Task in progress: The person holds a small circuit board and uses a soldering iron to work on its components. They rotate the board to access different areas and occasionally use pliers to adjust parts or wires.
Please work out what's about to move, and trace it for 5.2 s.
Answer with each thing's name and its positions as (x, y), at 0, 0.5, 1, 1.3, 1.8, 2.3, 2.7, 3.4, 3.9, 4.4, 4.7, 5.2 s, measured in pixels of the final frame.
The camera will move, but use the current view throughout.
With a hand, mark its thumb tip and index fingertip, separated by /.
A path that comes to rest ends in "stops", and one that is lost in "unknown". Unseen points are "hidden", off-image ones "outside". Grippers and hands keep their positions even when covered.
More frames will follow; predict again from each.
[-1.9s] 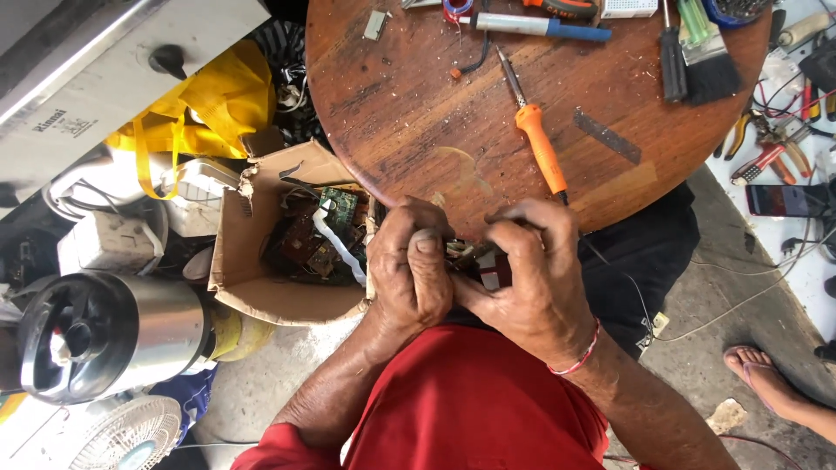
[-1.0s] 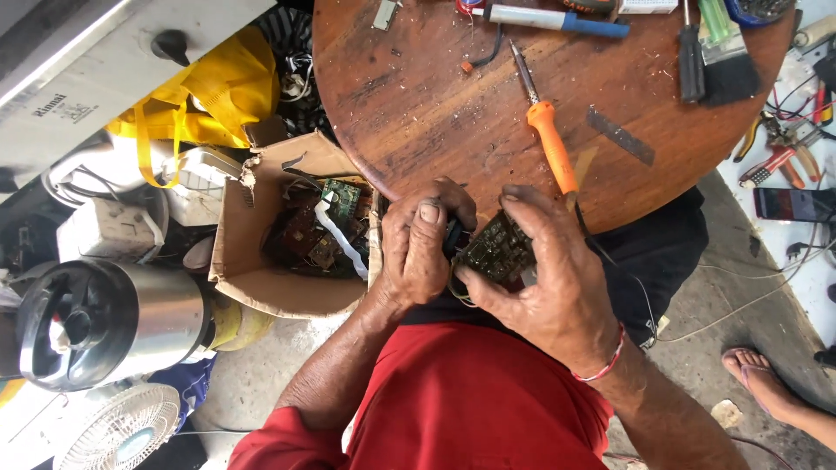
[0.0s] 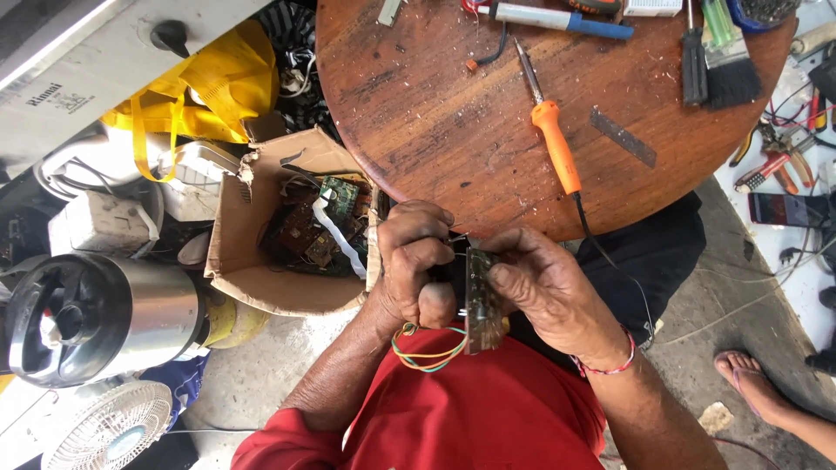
green circuit board with wires: (481, 300) (506, 276) (500, 287) (493, 281) (460, 249) (403, 227) (407, 224) (405, 198) (430, 205) (438, 260) (438, 268) (442, 277)
black component with metal pins: (452, 261) (484, 215) (482, 231) (483, 225) (444, 190) (409, 173) (402, 173) (394, 144) (415, 156) (444, 206) (445, 214) (451, 221)
orange-handled needle-nose pliers: (588, 5) (588, 5) (588, 5) (588, 5) (588, 5) (588, 5) (588, 5) outside (498, 58) (449, 284) (454, 291) (464, 305)
left hand: (437, 279)/(447, 260) (477, 249)/(493, 182) (476, 251)/(493, 204) (474, 243)/(494, 198) (423, 197)/(465, 167) (386, 169)/(415, 158) (379, 182)/(405, 164) (373, 154)/(407, 136) (395, 159)/(421, 137) (419, 216)/(460, 177) (419, 226)/(462, 185) (422, 231)/(469, 191)
right hand: (489, 282)/(478, 253) (523, 259)/(528, 234) (515, 266)/(505, 264) (515, 264)/(505, 252) (554, 177)/(551, 165) (604, 156)/(590, 147) (641, 119)/(641, 103) (561, 11)/outside (621, 168)/(585, 153) (481, 321)/(453, 300) (484, 327)/(454, 305) (482, 333)/(450, 309)

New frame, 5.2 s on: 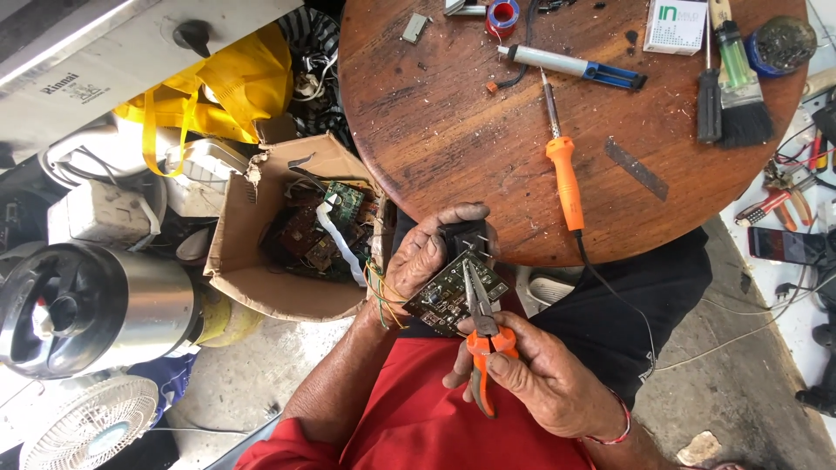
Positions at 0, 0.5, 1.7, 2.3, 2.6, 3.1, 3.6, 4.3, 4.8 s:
green circuit board with wires: (453, 295) (451, 297) (420, 268) (390, 267) (426, 262) (466, 287) (475, 297) (475, 285) (465, 293)
black component with metal pins: (465, 240) (464, 243) (413, 219) (371, 210) (396, 212) (422, 235) (432, 238) (434, 233) (451, 241)
orange-handled needle-nose pliers: (485, 332) (485, 333) (663, 302) (451, 145) (459, 146) stops
left hand: (437, 249)/(484, 210) (437, 247)/(483, 216) (383, 223)/(411, 199) (345, 220)/(384, 182) (383, 230)/(399, 187) (416, 256)/(415, 208) (425, 261)/(433, 208) (435, 255)/(432, 205) (430, 272)/(459, 207)
right hand: (493, 356)/(460, 328) (491, 354)/(459, 343) (666, 325)/(641, 291) (452, 162)/(458, 138) (419, 326)/(438, 209) (435, 347)/(461, 233) (442, 348)/(478, 244) (435, 340)/(485, 236) (420, 341)/(490, 243)

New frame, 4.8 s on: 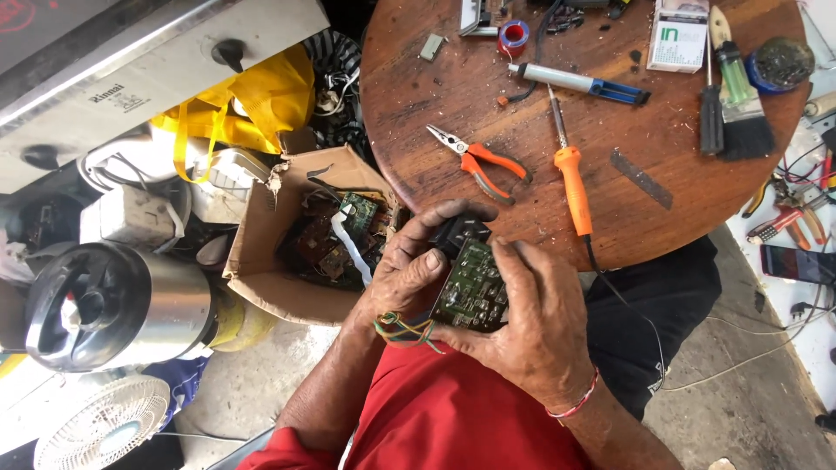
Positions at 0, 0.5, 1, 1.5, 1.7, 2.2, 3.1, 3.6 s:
green circuit board with wires: (473, 285) (477, 280) (473, 284) (475, 286) (477, 288) (479, 292) (621, 285) outside
black component with metal pins: (460, 235) (469, 229) (467, 228) (461, 229) (458, 236) (454, 243) (408, 214) (445, 243)
left hand: (440, 262)/(468, 205) (455, 266)/(476, 197) (456, 254)/(469, 200) (457, 256)/(460, 204) (460, 262)/(450, 216) (452, 272)/(445, 232) (417, 235)/(390, 188) (428, 243)/(442, 221)
right hand: (429, 332)/(497, 239) (429, 317)/(505, 239) (429, 322)/(500, 238) (432, 320)/(503, 242) (431, 327)/(504, 243) (430, 332)/(500, 246) (596, 319)/(641, 221) (626, 21)/outside

